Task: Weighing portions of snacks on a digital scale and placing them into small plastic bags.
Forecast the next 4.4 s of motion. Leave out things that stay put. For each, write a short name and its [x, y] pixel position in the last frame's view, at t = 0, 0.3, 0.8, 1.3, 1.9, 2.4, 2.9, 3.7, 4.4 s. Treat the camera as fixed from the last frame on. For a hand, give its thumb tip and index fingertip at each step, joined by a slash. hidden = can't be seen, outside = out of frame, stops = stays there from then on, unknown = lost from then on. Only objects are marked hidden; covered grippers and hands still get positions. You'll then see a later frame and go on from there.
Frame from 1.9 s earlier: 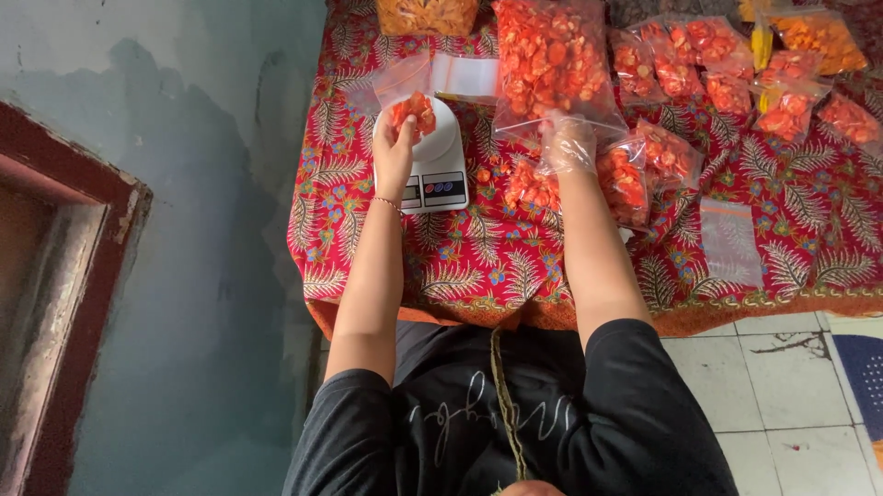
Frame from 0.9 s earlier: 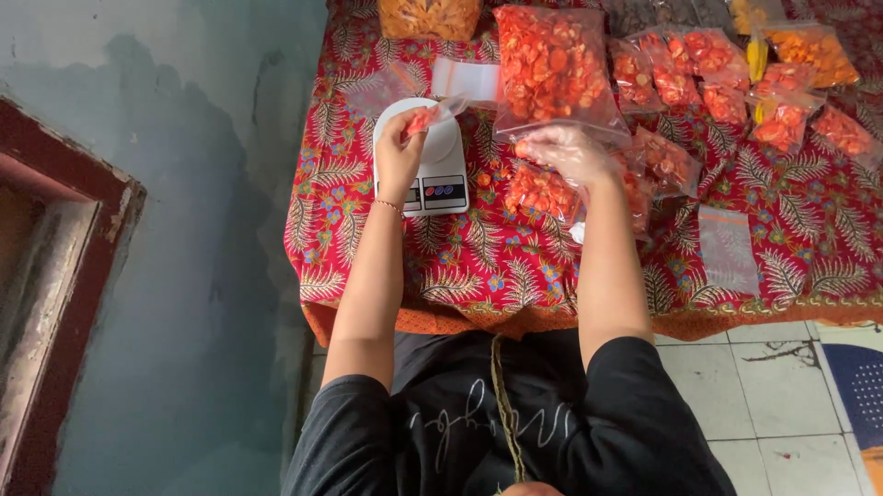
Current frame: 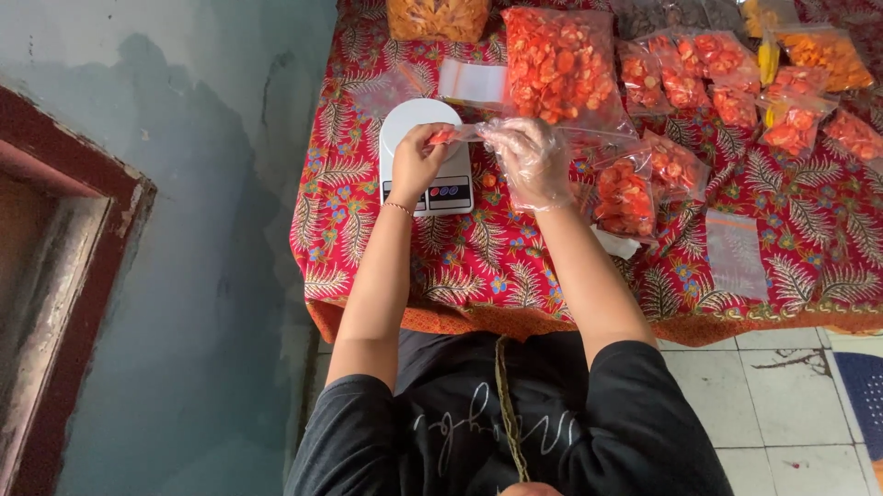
small zip bag of red snacks: [453, 135] [453, 134] [448, 118] [431, 107] stops
left hand: [446, 141]/[450, 127] [449, 143]/[452, 128] [444, 128]/[447, 118] [442, 127]/[433, 111] stops
right hand: [497, 135]/[492, 132] [488, 137]/[489, 121] [519, 121]/[514, 112] [587, 149]/[577, 128] [539, 134]/[545, 119] [544, 133]/[548, 102] [544, 131]/[547, 99] [542, 138]/[549, 130] [545, 144]/[545, 139]

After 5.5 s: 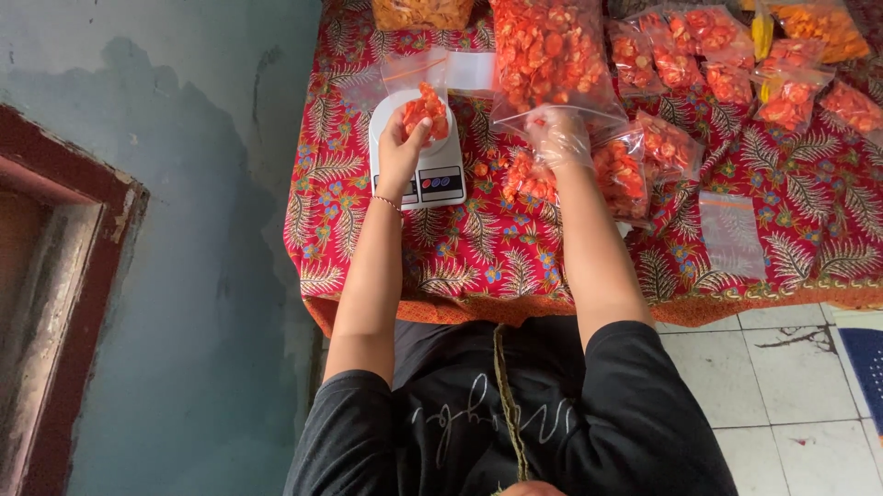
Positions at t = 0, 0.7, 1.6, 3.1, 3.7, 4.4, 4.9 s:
small zip bag of red snacks: [422, 102] [426, 103] [446, 129] [443, 114] [410, 95] [413, 102] [427, 109]
pinch of red snack chips: hidden [540, 126] [491, 119] hidden hidden hidden hidden
left hand: [429, 118]/[419, 99] [428, 119]/[422, 109] [445, 141]/[438, 120] [442, 128]/[443, 120] [419, 114]/[421, 105] [436, 121]/[428, 110] [443, 129]/[428, 112]
right hand: [525, 129]/[522, 124] [542, 126]/[544, 111] [493, 127]/[492, 122] [511, 114]/[507, 100] [558, 142]/[558, 133] [523, 131]/[513, 103] [518, 129]/[517, 119]

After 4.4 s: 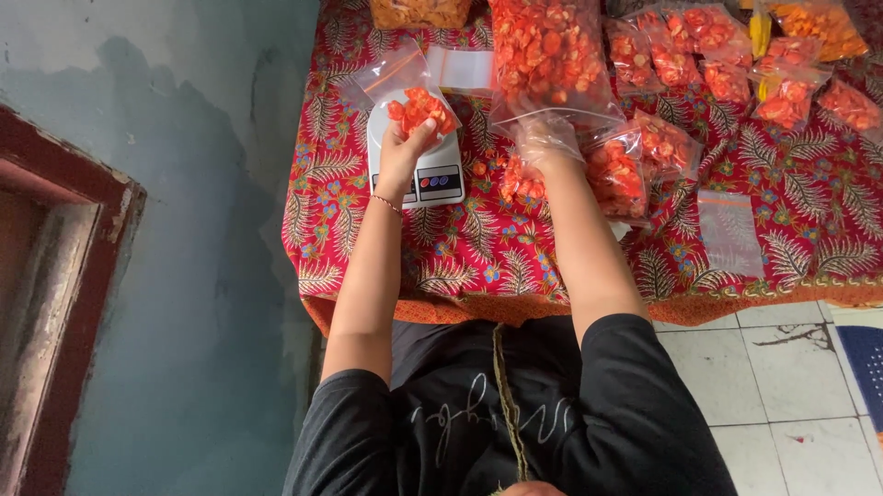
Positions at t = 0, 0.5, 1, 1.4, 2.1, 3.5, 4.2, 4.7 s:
small zip bag of red snacks: [411, 101] [425, 108] [429, 108] [427, 108] [433, 121] [447, 133] stops
left hand: [434, 119]/[426, 108] [441, 127]/[426, 111] [444, 132]/[424, 109] [445, 132]/[429, 111] [449, 137]/[435, 119] [458, 148]/[451, 137] [468, 149]/[461, 128] [470, 157]/[467, 133]
right hand: [521, 129]/[512, 101] [516, 128]/[515, 118] [526, 124]/[527, 118] [524, 138]/[516, 129] [519, 118]/[522, 114] [475, 111]/[475, 112] [466, 119]/[471, 113] [454, 136]/[458, 116]

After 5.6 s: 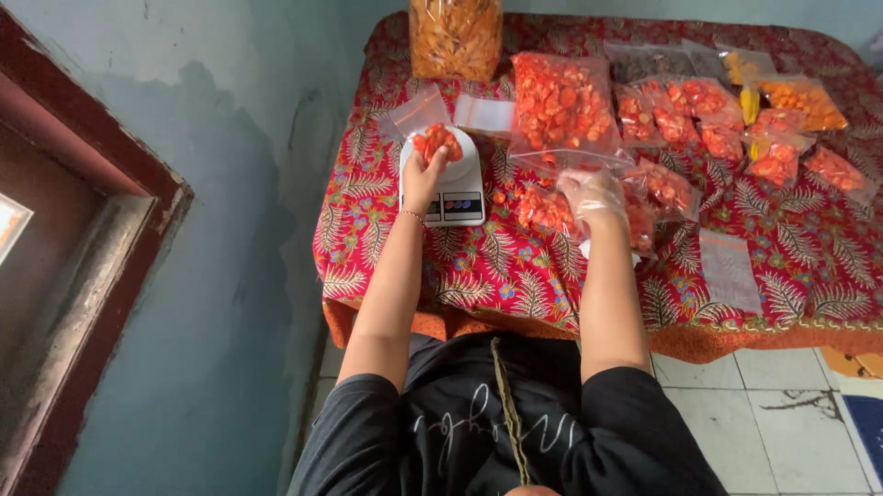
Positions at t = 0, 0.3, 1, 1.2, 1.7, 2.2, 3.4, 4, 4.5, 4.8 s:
small zip bag of red snacks: [429, 131] [428, 134] [428, 136] [431, 138] [435, 137] [438, 139] [443, 144] [448, 153] [457, 163] [457, 163]
pinch of red snack chips: hidden hidden hidden hidden hidden hidden [555, 167] [535, 159] [509, 147] [494, 151]
left hand: [445, 149]/[439, 145] [447, 155]/[432, 148] [442, 150]/[433, 146] [445, 155]/[436, 150] [448, 154]/[439, 151] [452, 155]/[441, 156] [453, 159]/[440, 147] [460, 165]/[449, 154] [463, 173]/[457, 159] [463, 174]/[457, 158]
right hand: [553, 189]/[556, 184] [554, 182]/[553, 166] [538, 162]/[558, 141] [543, 151]/[556, 143] [546, 159]/[546, 158] [547, 156]/[542, 154] [552, 164]/[555, 162] [536, 159]/[532, 151] [509, 153]/[508, 144] [499, 153]/[502, 146]

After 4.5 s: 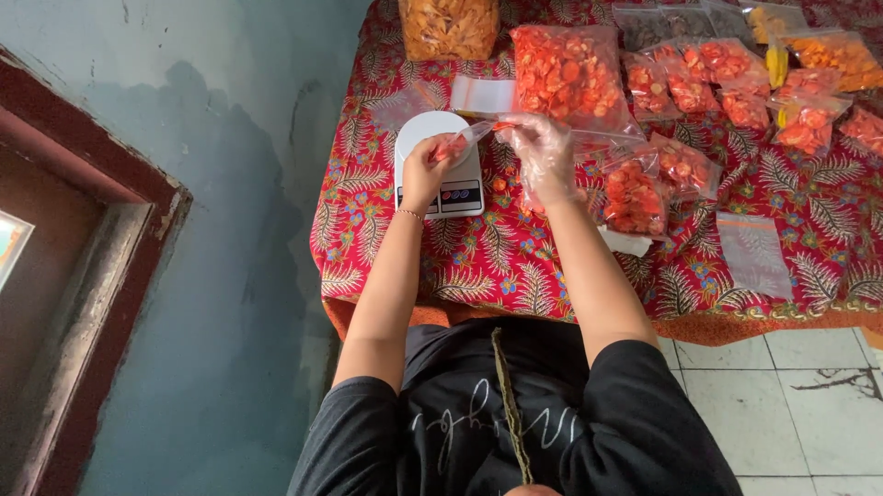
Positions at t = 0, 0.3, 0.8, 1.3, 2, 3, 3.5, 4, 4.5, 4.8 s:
small zip bag of red snacks: [454, 145] [453, 145] [452, 145] [421, 123] [427, 124] [431, 126] [431, 126] [400, 102] [378, 107] [392, 111]
left hand: [460, 156]/[453, 141] [461, 156]/[454, 140] [466, 155]/[456, 139] [431, 134]/[432, 132] [441, 135]/[436, 130] [442, 136]/[439, 132] [442, 136]/[438, 133] [414, 113]/[407, 111] [387, 123]/[378, 116] [400, 123]/[390, 114]
right hand: [503, 131]/[501, 121] [492, 132]/[494, 125] [488, 134]/[482, 128] [548, 144]/[539, 150] [549, 153]/[539, 115] [540, 150]/[544, 152] [530, 151]/[532, 153] [534, 150]/[534, 150] [530, 156]/[529, 154] [525, 140]/[529, 149]

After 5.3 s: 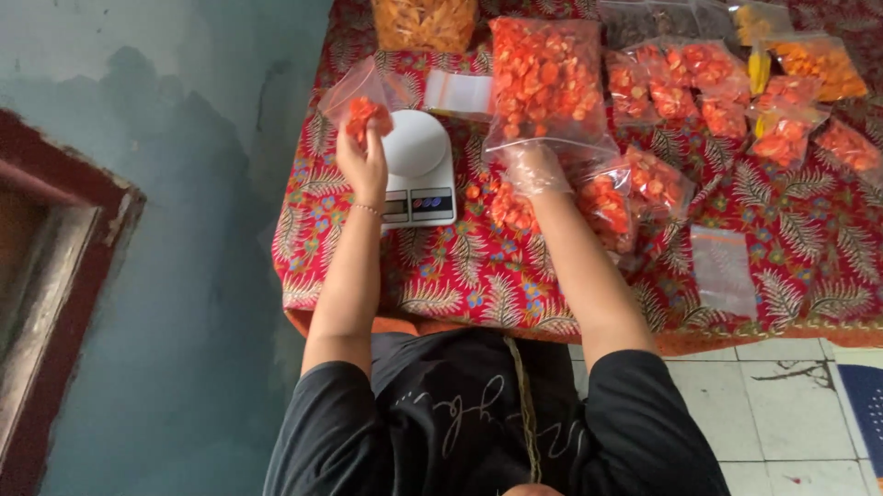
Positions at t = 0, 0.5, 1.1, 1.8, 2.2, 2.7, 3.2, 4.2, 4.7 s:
small zip bag of red snacks: [362, 106] [350, 131] [361, 132] [367, 135] [365, 134] [379, 136] [387, 140] [387, 157] [382, 176]
left hand: [370, 123]/[357, 114] [358, 146]/[356, 139] [368, 146]/[370, 144] [372, 148]/[375, 148] [373, 149]/[372, 146] [386, 151]/[380, 139] [397, 155]/[389, 141] [344, 151]/[391, 123] [338, 152]/[395, 139]
right hand: [500, 183]/[501, 165] [507, 142]/[502, 144] [533, 153]/[518, 117] [516, 149]/[512, 138] [512, 141]/[512, 173] [527, 160]/[509, 156] [523, 157]/[512, 165] [543, 173]/[540, 157] [539, 167]/[539, 163]

